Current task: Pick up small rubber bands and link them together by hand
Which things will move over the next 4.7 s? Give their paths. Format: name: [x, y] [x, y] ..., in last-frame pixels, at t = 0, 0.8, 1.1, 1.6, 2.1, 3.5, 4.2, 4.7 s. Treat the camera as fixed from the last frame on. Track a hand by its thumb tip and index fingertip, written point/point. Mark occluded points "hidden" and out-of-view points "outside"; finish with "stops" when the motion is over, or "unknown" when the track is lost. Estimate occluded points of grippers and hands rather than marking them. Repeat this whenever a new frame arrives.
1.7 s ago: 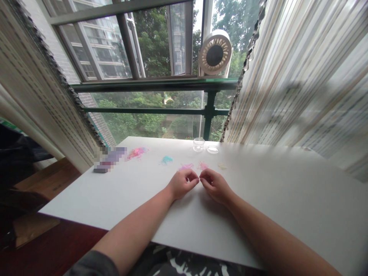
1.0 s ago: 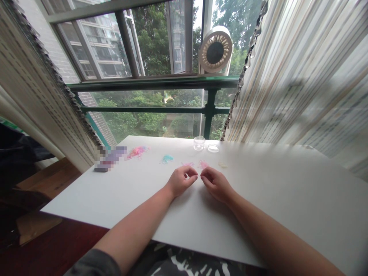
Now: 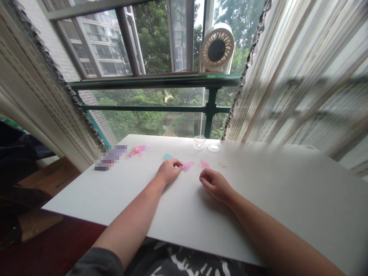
left hand: [181, 168]/[183, 167] [153, 160]/[153, 158] [149, 167]/[142, 163] [151, 164]/[144, 158] [150, 162]/[148, 155] [197, 176]/[197, 174] stops

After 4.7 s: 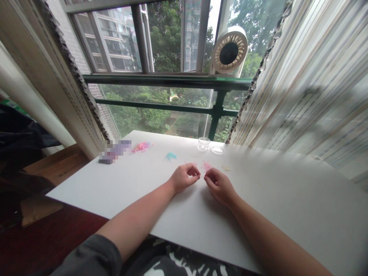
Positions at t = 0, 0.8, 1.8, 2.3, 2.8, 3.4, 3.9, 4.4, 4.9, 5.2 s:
small pink rubber band: [202, 176] [202, 178] [203, 178] [202, 178] [202, 178] [202, 177] [208, 174] [211, 173] [211, 172] hidden
left hand: [200, 177]/[200, 175] [202, 178]/[200, 174] [202, 179]/[201, 176] [201, 178]/[200, 175] [200, 178]/[200, 174] [200, 178]/[199, 175] [198, 174]/[197, 172] [198, 175]/[197, 172] [198, 174]/[197, 172] [180, 165]/[179, 160]
right hand: [206, 179]/[206, 180] [205, 180]/[206, 182] [205, 180]/[205, 182] [205, 180]/[205, 182] [205, 180]/[205, 182] [206, 180]/[206, 182] [210, 176]/[209, 178] [214, 175]/[212, 175] [213, 174]/[212, 175] [203, 187]/[204, 190]

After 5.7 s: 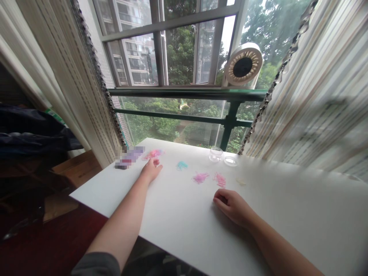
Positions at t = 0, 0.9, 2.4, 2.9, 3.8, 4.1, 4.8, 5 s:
small pinkish-purple rubber band: hidden hidden hidden hidden [218, 187] [219, 196] [215, 192] [215, 192]
left hand: [161, 166]/[158, 161] [160, 166]/[160, 164] [167, 166]/[160, 161] [164, 166]/[155, 159] [217, 189]/[219, 186] [220, 199]/[221, 192] [215, 194]/[215, 183] [216, 194]/[215, 185]
right hand: [216, 200]/[217, 205] [216, 200]/[217, 204] [216, 201]/[217, 206] [216, 201]/[217, 205] [216, 200]/[217, 203] [216, 199]/[214, 200] [219, 197]/[215, 193] [219, 196]/[217, 194]

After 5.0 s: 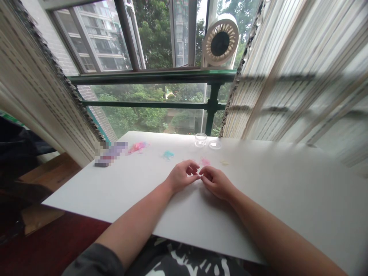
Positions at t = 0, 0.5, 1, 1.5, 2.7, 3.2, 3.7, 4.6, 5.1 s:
left hand: [200, 177]/[199, 169] [200, 175]/[198, 169] [199, 176]/[201, 174] [201, 177]/[203, 174] [200, 179]/[201, 177] [197, 177]/[199, 174] [197, 175]/[198, 173] stops

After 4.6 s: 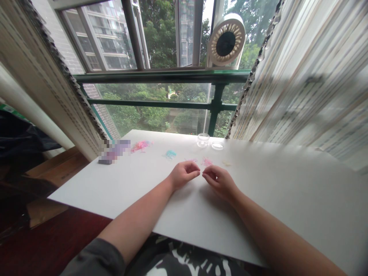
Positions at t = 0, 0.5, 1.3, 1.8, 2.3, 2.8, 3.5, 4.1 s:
small pinkish-purple rubber band: [201, 173] [203, 172] [202, 173] [200, 171] [186, 163] [189, 163] hidden hidden
left hand: [201, 173]/[199, 172] [201, 176]/[202, 171] [201, 174]/[202, 173] [199, 171]/[199, 173] [184, 162]/[185, 162] [187, 163]/[188, 163] [184, 161]/[186, 158] [195, 160]/[195, 161]

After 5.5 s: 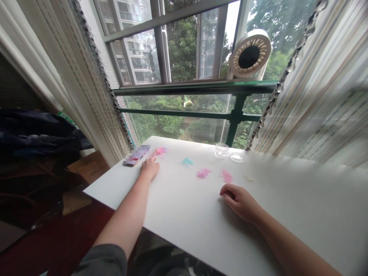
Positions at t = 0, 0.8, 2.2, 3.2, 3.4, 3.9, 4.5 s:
left hand: [157, 163]/[155, 159] [161, 164]/[162, 160] [161, 163]/[161, 161] [159, 161]/[161, 157] [159, 158]/[162, 152] [160, 155]/[158, 153] [161, 155]/[162, 153]

